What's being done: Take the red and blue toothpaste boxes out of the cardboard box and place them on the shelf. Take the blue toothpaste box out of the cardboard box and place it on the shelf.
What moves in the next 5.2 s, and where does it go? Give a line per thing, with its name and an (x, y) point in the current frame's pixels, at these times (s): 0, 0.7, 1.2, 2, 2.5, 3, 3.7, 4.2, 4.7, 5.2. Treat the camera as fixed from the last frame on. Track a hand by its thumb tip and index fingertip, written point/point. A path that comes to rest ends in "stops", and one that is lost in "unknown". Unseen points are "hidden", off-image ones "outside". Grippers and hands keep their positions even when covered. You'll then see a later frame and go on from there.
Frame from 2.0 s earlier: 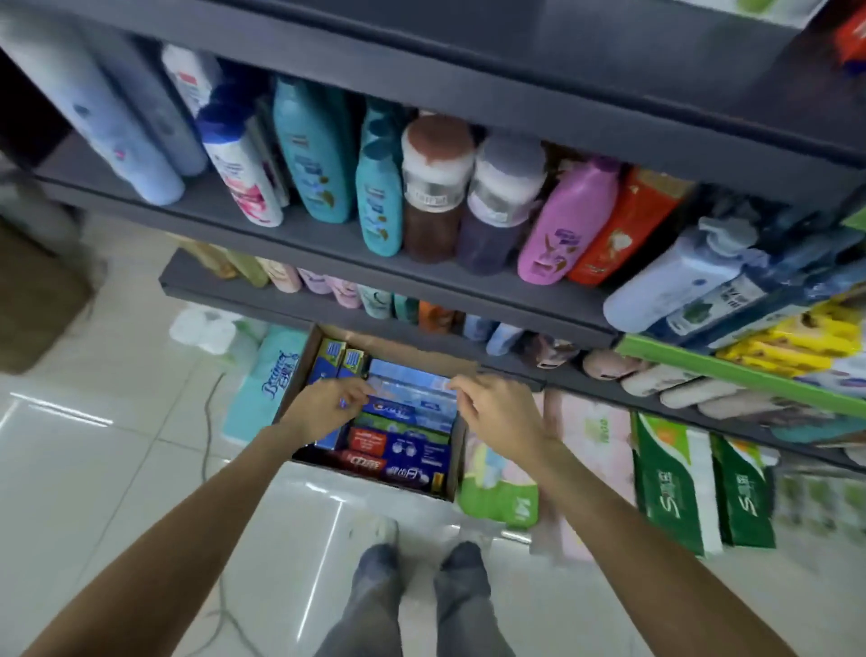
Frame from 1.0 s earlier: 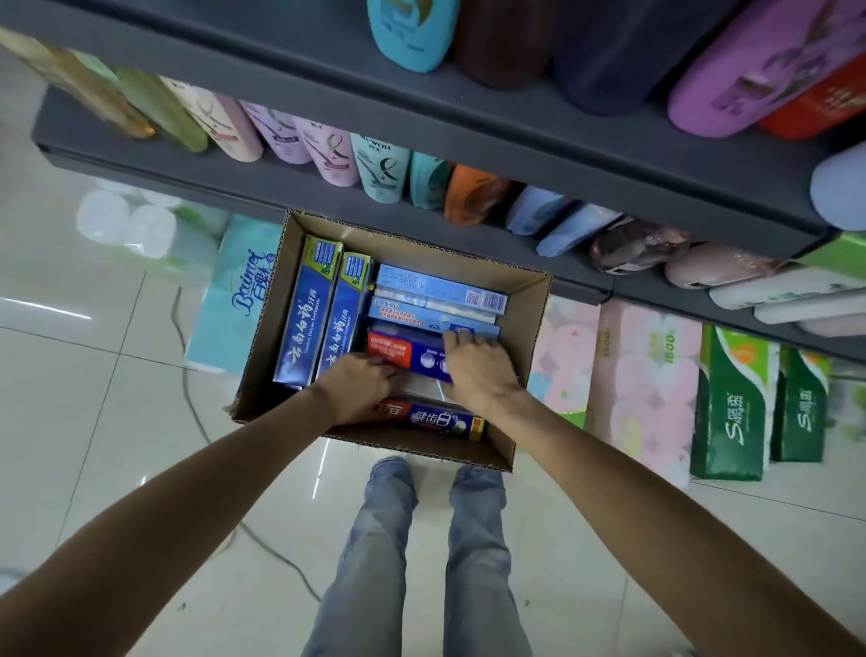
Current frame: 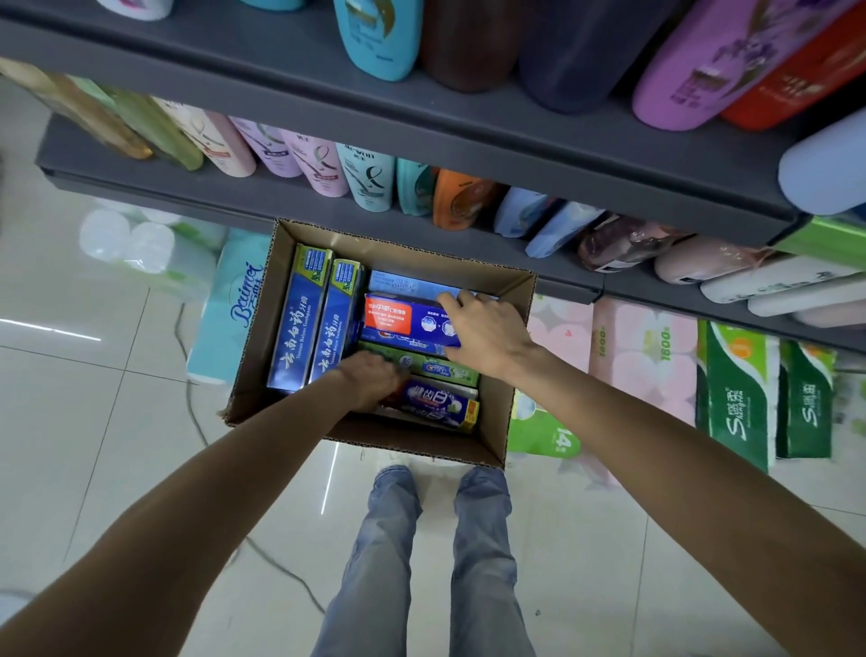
red and blue toothpaste box: (422, 322) (498, 258) hidden hidden hidden hidden hidden hidden hidden hidden
red and blue toothpaste box: (422, 398) (427, 347) hidden hidden hidden hidden hidden hidden hidden hidden
left hand: (380, 390)/(407, 362) (373, 361)/(356, 268) unknown
right hand: (442, 344)/(444, 296) (529, 331)/(540, 212) unknown

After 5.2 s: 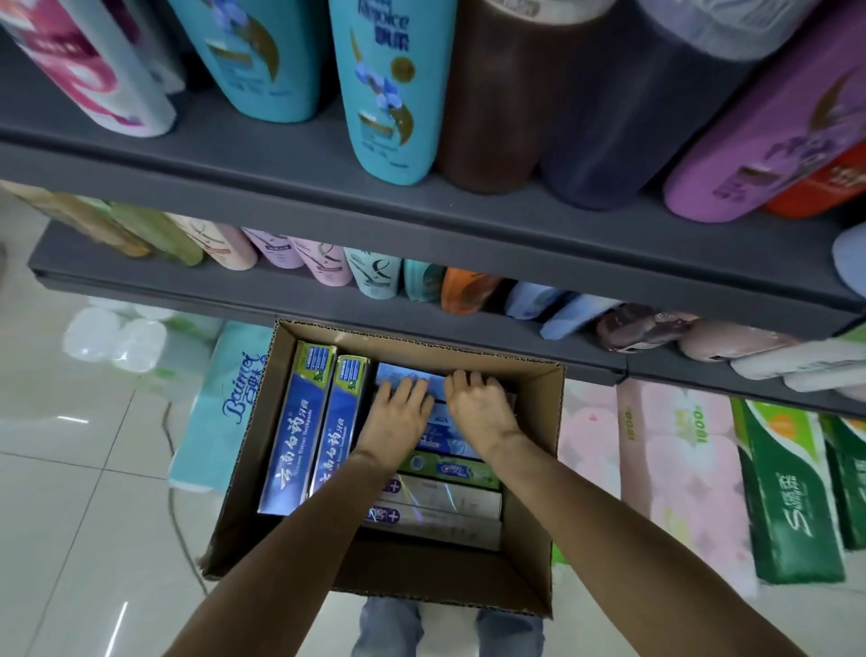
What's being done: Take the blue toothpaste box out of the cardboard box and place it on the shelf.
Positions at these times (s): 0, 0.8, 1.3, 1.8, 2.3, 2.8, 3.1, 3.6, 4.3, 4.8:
light blue Crest toothpaste box: (437, 413) (403, 468) hidden hidden hidden hidden hidden hidden hidden hidden
light blue Crest toothpaste box: (440, 385) (447, 404) hidden hidden hidden hidden hidden hidden hidden hidden
left hand: (402, 442)/(412, 417) (377, 473)/(356, 418) unknown
right hand: (471, 424)/(470, 423) (505, 404)/(503, 376) unknown

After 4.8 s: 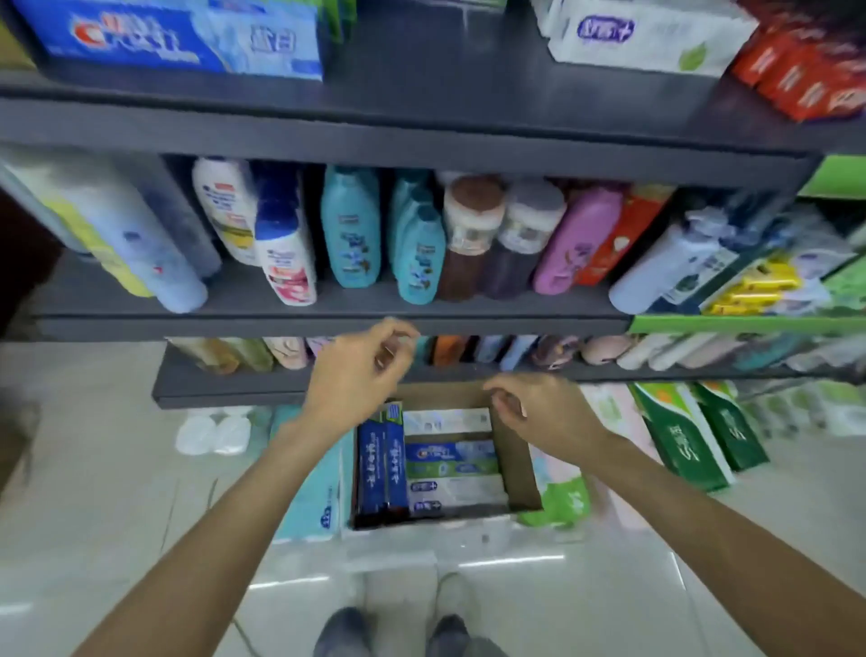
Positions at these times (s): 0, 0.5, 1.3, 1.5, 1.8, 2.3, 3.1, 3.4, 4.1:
dark blue toothpaste box with green end: (371, 463) (372, 440) (381, 437) (405, 440) (424, 385) (510, 53) outside outside outside
dark blue toothpaste box with green end: (395, 461) (395, 461) (418, 441) (451, 427) (531, 388) hidden outside outside outside
left hand: (413, 338)/(417, 332) (402, 455)/(368, 422) (394, 449)/(365, 419) (406, 429)/(382, 411) (449, 387)/(420, 358) (542, 40)/outside (437, 29)/outside (446, 0)/outside (415, 2)/outside
right hand: (497, 400)/(487, 394) (454, 424)/(429, 410) (425, 424)/(411, 430) (469, 431)/(449, 415) (528, 397)/(518, 371) (807, 201)/(734, 202) outside outside outside

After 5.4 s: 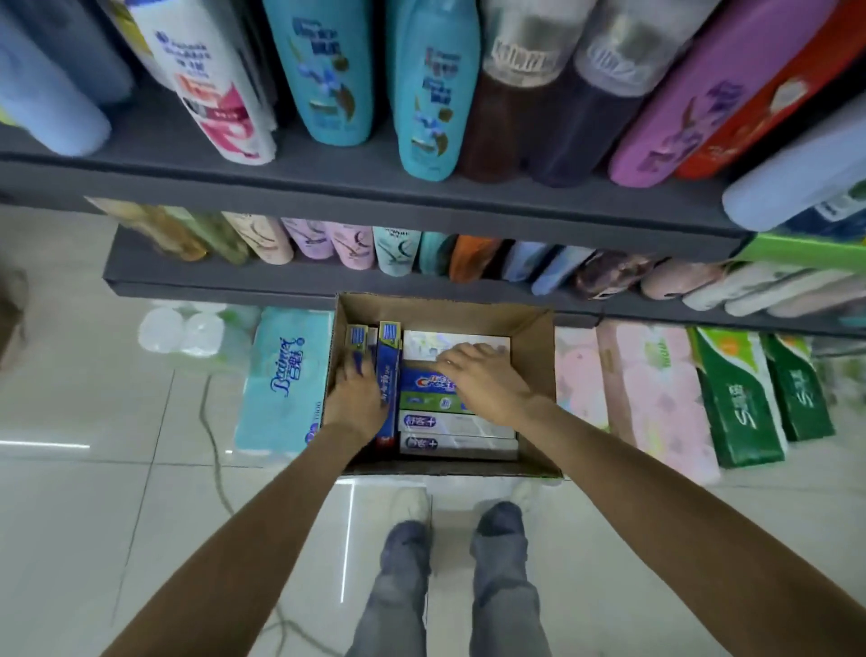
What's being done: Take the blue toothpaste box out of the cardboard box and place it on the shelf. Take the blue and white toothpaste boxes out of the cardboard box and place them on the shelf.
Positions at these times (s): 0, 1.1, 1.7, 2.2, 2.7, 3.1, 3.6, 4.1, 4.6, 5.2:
dark blue toothpaste box with green end: (355, 373) (389, 388) (373, 86) hidden outside outside outside outside hidden hidden
dark blue toothpaste box with green end: (387, 382) (458, 395) outside hidden hidden hidden outside stops
left hand: (387, 396)/(365, 348) (394, 381)/(380, 352) (379, 9)/(374, 32) unknown
right hand: (475, 394)/(443, 372) (481, 382)/(467, 361) (747, 194)/(728, 201) unknown

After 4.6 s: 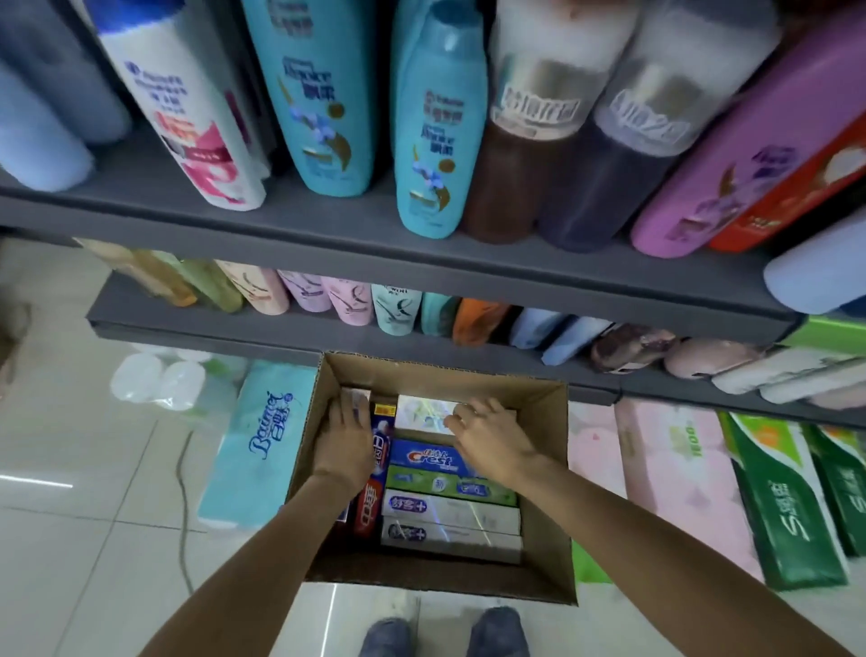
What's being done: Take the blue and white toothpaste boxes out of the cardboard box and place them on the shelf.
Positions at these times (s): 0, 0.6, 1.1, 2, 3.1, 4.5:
dark blue toothpaste box with green end: (348, 440) (356, 454) (377, 443) (400, 451) hidden outside
light blue Crest toothpaste box: (447, 459) (447, 459) (439, 451) (475, 441) hidden hidden
left hand: (366, 441)/(355, 387) (383, 461)/(366, 391) (395, 448)/(379, 389) (423, 456)/(419, 397) unknown
right hand: (483, 464)/(469, 441) (453, 428)/(427, 413) (419, 447)/(418, 419) (444, 456)/(468, 428) unknown

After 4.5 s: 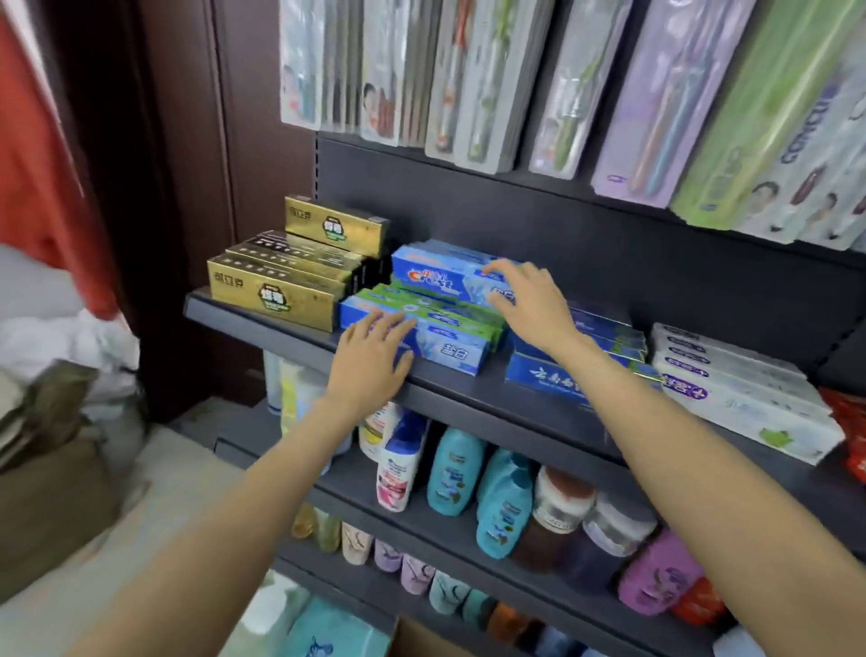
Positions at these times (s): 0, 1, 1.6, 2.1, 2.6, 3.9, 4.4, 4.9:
red and blue toothpaste box: outside outside outside outside outside (552, 492) (638, 493) (780, 507)
white toothpaste box with purple logo: outside outside outside outside outside (796, 598) (820, 472) (792, 443)
left hand: (414, 348)/(411, 319) outside outside outside outside (588, 468)/(562, 416) (653, 519)/(666, 451) (788, 545)/(762, 462)
right hand: (496, 295)/(489, 274) outside outside outside outside (812, 582)/(810, 535) (835, 472)/(826, 437) (847, 441)/(826, 414)

